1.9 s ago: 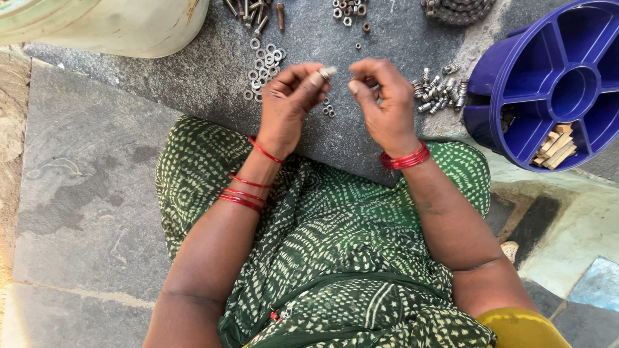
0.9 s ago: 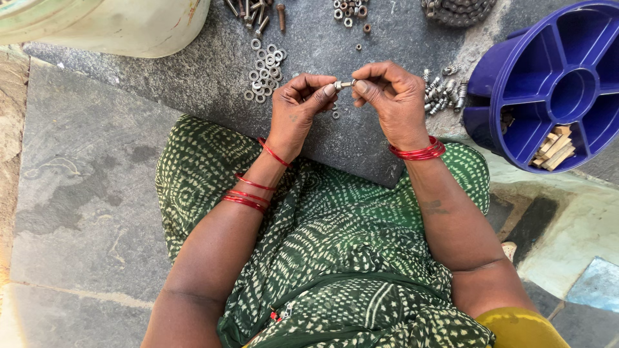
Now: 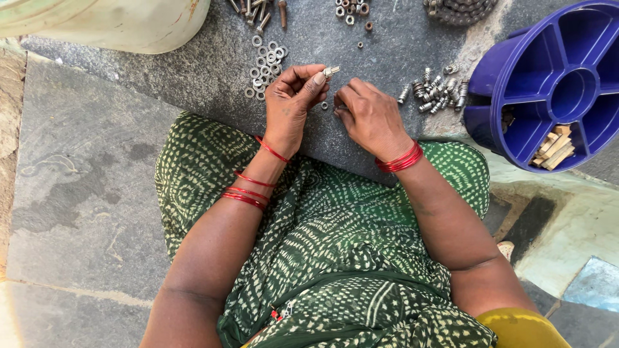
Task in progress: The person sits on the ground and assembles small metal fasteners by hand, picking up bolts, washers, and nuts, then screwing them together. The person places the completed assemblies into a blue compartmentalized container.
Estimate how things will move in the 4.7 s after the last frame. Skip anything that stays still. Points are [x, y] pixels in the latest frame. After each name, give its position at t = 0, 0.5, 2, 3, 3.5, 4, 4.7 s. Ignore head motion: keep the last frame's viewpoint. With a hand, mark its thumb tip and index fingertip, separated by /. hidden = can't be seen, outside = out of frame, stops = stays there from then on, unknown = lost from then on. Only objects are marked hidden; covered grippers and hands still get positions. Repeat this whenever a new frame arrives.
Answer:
bolt stacked with small washers: [330, 72] [341, 85] [320, 65] [337, 76] [344, 82] [342, 82] [321, 61]
left hand: [319, 77]/[321, 69] [330, 88]/[332, 82] [310, 71]/[312, 64] [326, 81]/[328, 74] [334, 86]/[336, 82] [332, 86]/[334, 80] [311, 70]/[313, 63]
right hand: [338, 113]/[342, 101] [355, 85]/[357, 81] [336, 116]/[342, 108] [356, 82]/[359, 75] [354, 80]/[349, 70] [351, 84]/[355, 79] [351, 1]/outside

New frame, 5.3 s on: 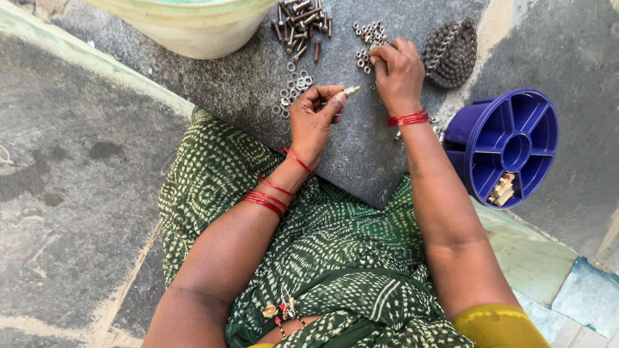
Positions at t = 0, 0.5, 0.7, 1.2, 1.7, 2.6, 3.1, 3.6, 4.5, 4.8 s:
bolt stacked with small washers: [350, 91] [352, 92] [354, 94] [366, 111] [365, 116] [364, 117] [361, 118] [364, 119] [418, 111] [391, 116]
left hand: [342, 96]/[342, 90] [344, 97]/[343, 92] [346, 98]/[345, 94] [354, 112]/[355, 111] [356, 116]/[355, 114] [353, 117]/[353, 115] [351, 116]/[352, 115] [352, 118]/[353, 116] [348, 110]/[353, 111] [348, 113]/[354, 113]
right hand: [373, 54]/[374, 53] [366, 59]/[373, 52] [368, 61]/[374, 56] [377, 119]/[379, 108] [376, 119]/[377, 111] [376, 119]/[379, 112] [383, 113]/[382, 107] [379, 116]/[378, 110] [422, 110]/[428, 108] [410, 113]/[412, 108]

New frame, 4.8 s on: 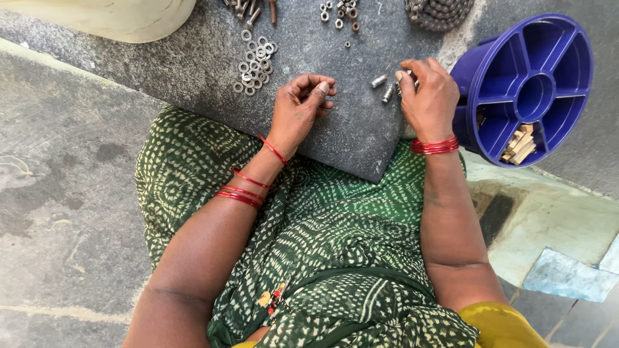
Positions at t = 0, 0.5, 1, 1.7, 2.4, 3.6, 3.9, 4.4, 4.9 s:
bolt stacked with small washers: [379, 81] [372, 83] [392, 67] stops
steel bolt: hidden hidden hidden hidden hidden [214, 61] [206, 53] [255, 63] [271, 95]
bunch of large steel washers: [254, 64] [254, 64] [254, 64] [254, 64] [254, 64] [243, 53] [275, 64] [324, 78] [365, 91]
left hand: [325, 85]/[333, 84] [326, 86]/[333, 85] [325, 87]/[330, 88] [319, 98]/[325, 97] [229, 32]/[226, 26] [215, 69]/[216, 60] [207, 61]/[208, 53] [252, 72]/[255, 64] [270, 104]/[270, 96]
right hand: [401, 74]/[404, 68] [376, 83]/[371, 76] [430, 101]/[433, 98] [384, 235]/[369, 206] [349, 182]/[341, 177] [242, 81]/[220, 41] [233, 57]/[217, 33] [319, 96]/[311, 84] [299, 127]/[297, 86]

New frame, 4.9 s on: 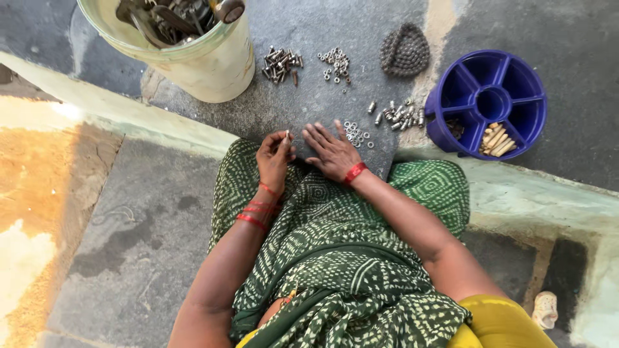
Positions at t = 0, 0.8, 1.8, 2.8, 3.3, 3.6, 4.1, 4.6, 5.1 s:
steel bolt: [287, 134] [346, 146] [331, 117] [358, 145] [357, 143] [358, 143] [350, 130] stops
left hand: [286, 140]/[287, 135] [344, 146]/[348, 142] [328, 122]/[328, 121] [352, 145]/[356, 143] [352, 145]/[356, 139] [353, 146]/[357, 141] [343, 132]/[346, 128] stops
right hand: [308, 159]/[305, 131] [370, 139]/[374, 134] [360, 145]/[361, 134] [366, 140]/[362, 137] [362, 142]/[362, 138] [363, 140]/[363, 135] [358, 154]/[359, 146] [357, 155]/[358, 150] [357, 157]/[360, 154]

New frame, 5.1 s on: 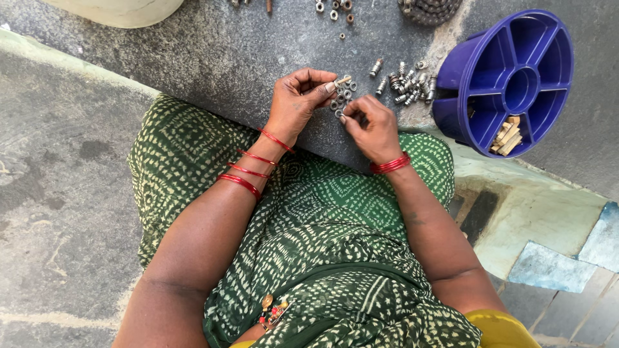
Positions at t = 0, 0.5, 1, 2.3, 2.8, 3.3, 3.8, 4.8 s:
steel bolt: [341, 82] [343, 83] [342, 84] [349, 103] [351, 104] [349, 103] [349, 98] [345, 80]
left hand: [329, 85]/[333, 78] [332, 86]/[336, 79] [331, 86]/[334, 80] [340, 105]/[343, 98] [341, 106]/[344, 99] [339, 105]/[342, 99] [338, 99]/[341, 93] [334, 82]/[337, 76]
right hand: [344, 118]/[348, 115] [341, 121]/[344, 108] [340, 121]/[346, 115] [366, 100]/[364, 96] [367, 96]/[369, 95] [359, 102]/[357, 94] [369, 99]/[368, 86] [349, 112]/[357, 103]

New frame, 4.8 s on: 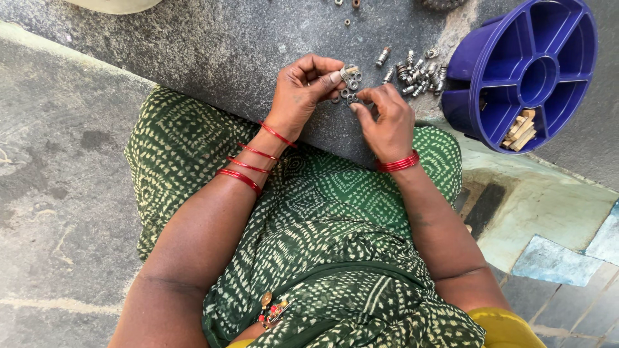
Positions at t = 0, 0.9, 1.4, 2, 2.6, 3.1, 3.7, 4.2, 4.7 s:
steel bolt: [348, 72] [353, 92] [352, 87] [351, 85] [348, 91] [349, 93] [334, 57] [340, 68] [348, 82]
left hand: [337, 74]/[340, 67] [343, 94]/[345, 89] [342, 88]/[341, 84] [340, 87]/[340, 82] [341, 91]/[344, 84] [344, 92]/[346, 85] [325, 59]/[326, 54] [329, 70]/[330, 66] [339, 81]/[339, 76]
right hand: [353, 105]/[361, 96] [370, 88]/[366, 85] [365, 88]/[363, 85] [360, 90]/[362, 84] [361, 92]/[361, 83] [367, 94]/[370, 85] [358, 91]/[358, 85] [343, 95]/[347, 91] [357, 86]/[362, 84]

